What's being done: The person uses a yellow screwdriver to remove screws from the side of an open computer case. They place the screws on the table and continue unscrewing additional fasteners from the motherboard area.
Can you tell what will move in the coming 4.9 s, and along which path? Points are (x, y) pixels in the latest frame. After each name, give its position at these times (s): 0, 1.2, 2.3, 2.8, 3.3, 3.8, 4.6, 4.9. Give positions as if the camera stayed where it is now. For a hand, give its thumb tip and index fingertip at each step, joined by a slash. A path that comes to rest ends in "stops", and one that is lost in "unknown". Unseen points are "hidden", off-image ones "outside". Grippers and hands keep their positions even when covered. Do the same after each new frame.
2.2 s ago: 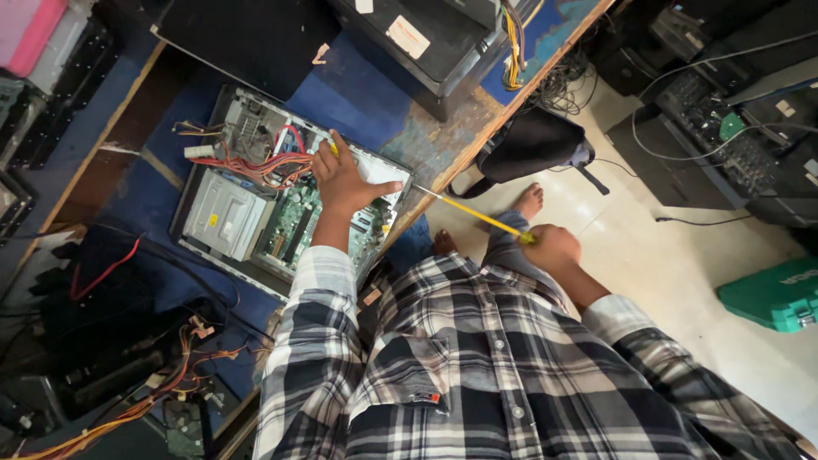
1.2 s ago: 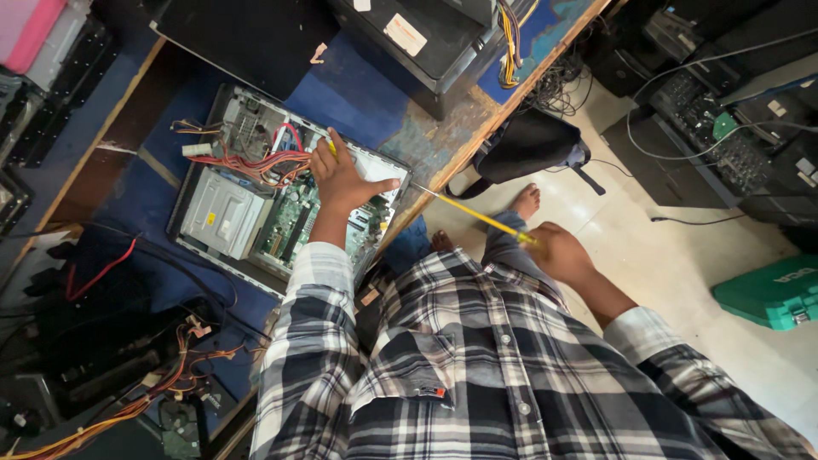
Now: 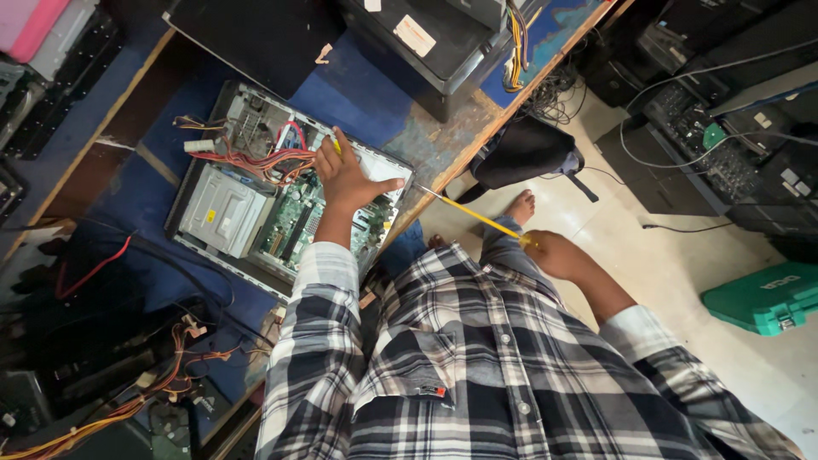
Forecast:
yellow screwdriver: (483, 218) (482, 222) (483, 221) (516, 224) (556, 200) (498, 225) (471, 235) (470, 235)
left hand: (405, 183)/(331, 124) (443, 193)/(441, 187) (414, 169)/(421, 166) (435, 156)/(438, 155) (446, 125)/(445, 126) (465, 192)/(467, 187) (442, 200)/(446, 199) (442, 199)/(445, 200)
right hand: (520, 250)/(520, 242) (512, 251)/(514, 240) (527, 250)/(517, 239) (553, 269)/(555, 249) (586, 244)/(591, 228) (543, 249)/(535, 241) (504, 255)/(495, 251) (504, 255)/(494, 250)

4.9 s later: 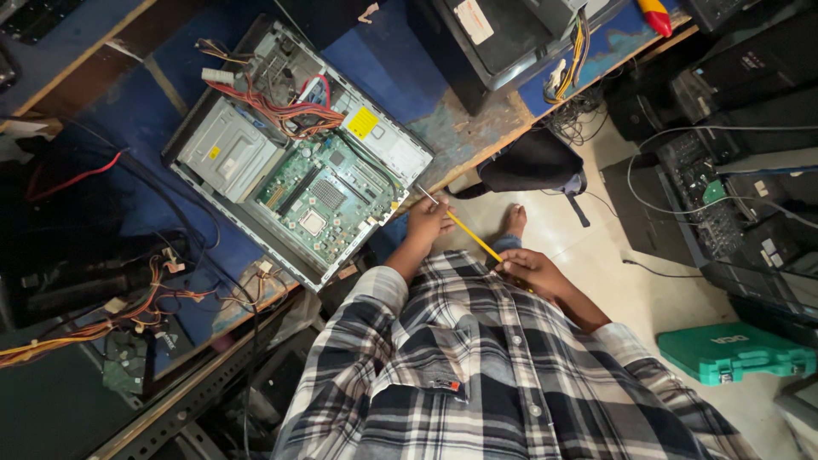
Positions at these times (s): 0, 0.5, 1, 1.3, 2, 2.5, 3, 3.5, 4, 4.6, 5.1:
left hand: (451, 192)/(454, 193) (449, 195)/(451, 195) (450, 195)/(452, 196) (450, 193)/(452, 195) (412, 220)/(405, 196) (394, 216)/(394, 203) (412, 223)/(405, 200) (461, 206)/(459, 214) (455, 207)/(455, 201) (449, 195)/(447, 193) (439, 191)/(438, 183)
right hand: (499, 261)/(490, 254) (498, 262)/(490, 256) (499, 262)/(491, 255) (498, 260)/(487, 255) (505, 254)/(500, 279) (504, 258)/(518, 255) (503, 261)/(508, 251) (507, 267)/(507, 256) (505, 276)/(508, 277) (510, 285)/(519, 284) (498, 285)/(506, 281)

